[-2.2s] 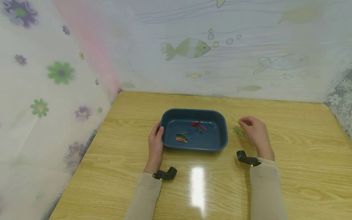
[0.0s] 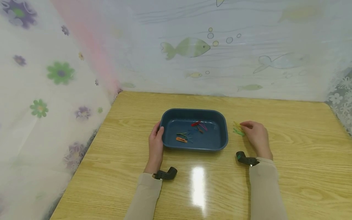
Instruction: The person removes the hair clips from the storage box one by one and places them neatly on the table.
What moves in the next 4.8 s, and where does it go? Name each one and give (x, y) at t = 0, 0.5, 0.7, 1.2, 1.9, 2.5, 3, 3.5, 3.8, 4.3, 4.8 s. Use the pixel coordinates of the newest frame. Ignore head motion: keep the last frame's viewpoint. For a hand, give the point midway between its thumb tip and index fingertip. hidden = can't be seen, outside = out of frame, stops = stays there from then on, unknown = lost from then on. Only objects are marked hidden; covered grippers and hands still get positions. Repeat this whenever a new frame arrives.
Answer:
right hand: (240, 124) (241, 123) (242, 122) (243, 117) (232, 116) (218, 118) (206, 122) (200, 127) (201, 127) (203, 132) (202, 133)

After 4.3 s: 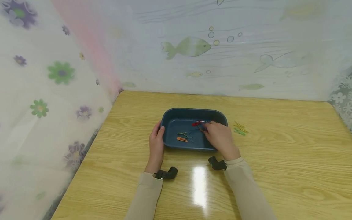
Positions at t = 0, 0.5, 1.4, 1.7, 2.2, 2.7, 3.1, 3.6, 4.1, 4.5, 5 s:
purple hair clip: (203, 126) (203, 127) (202, 127) (201, 128) (204, 127) (210, 123) (217, 120) (224, 118) (232, 118) (237, 119) (242, 121)
right hand: (203, 132) (203, 132) (203, 128) (202, 129) (205, 127) (212, 123) (219, 120) (225, 119) (233, 119) (238, 119) (243, 121)

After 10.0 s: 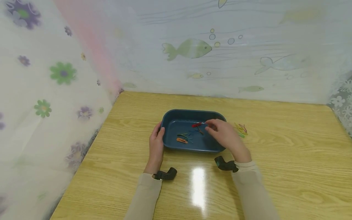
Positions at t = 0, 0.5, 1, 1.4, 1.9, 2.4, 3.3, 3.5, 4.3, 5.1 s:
right hand: (203, 127) (197, 131) (196, 131) (196, 134) (199, 136) (201, 136) (199, 135) (199, 135) (202, 133) (207, 131)

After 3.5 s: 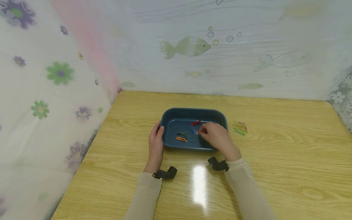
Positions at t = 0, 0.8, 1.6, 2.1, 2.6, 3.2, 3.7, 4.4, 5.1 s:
orange hair clip: (200, 133) (201, 129) (205, 127) (209, 124) (215, 121) (222, 117) (229, 117) (235, 117) (240, 119)
right hand: (198, 134) (201, 132) (206, 130) (210, 126) (216, 124) (223, 120) (229, 119) (236, 118) (242, 120)

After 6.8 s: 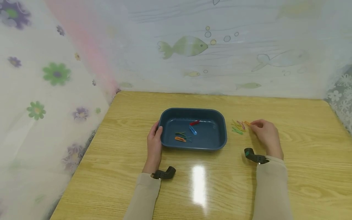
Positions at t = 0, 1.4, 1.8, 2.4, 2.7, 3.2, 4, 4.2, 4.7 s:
right hand: (250, 124) (251, 118) (248, 116) (239, 113) (231, 111) (213, 115) (191, 127) (189, 130) (187, 135)

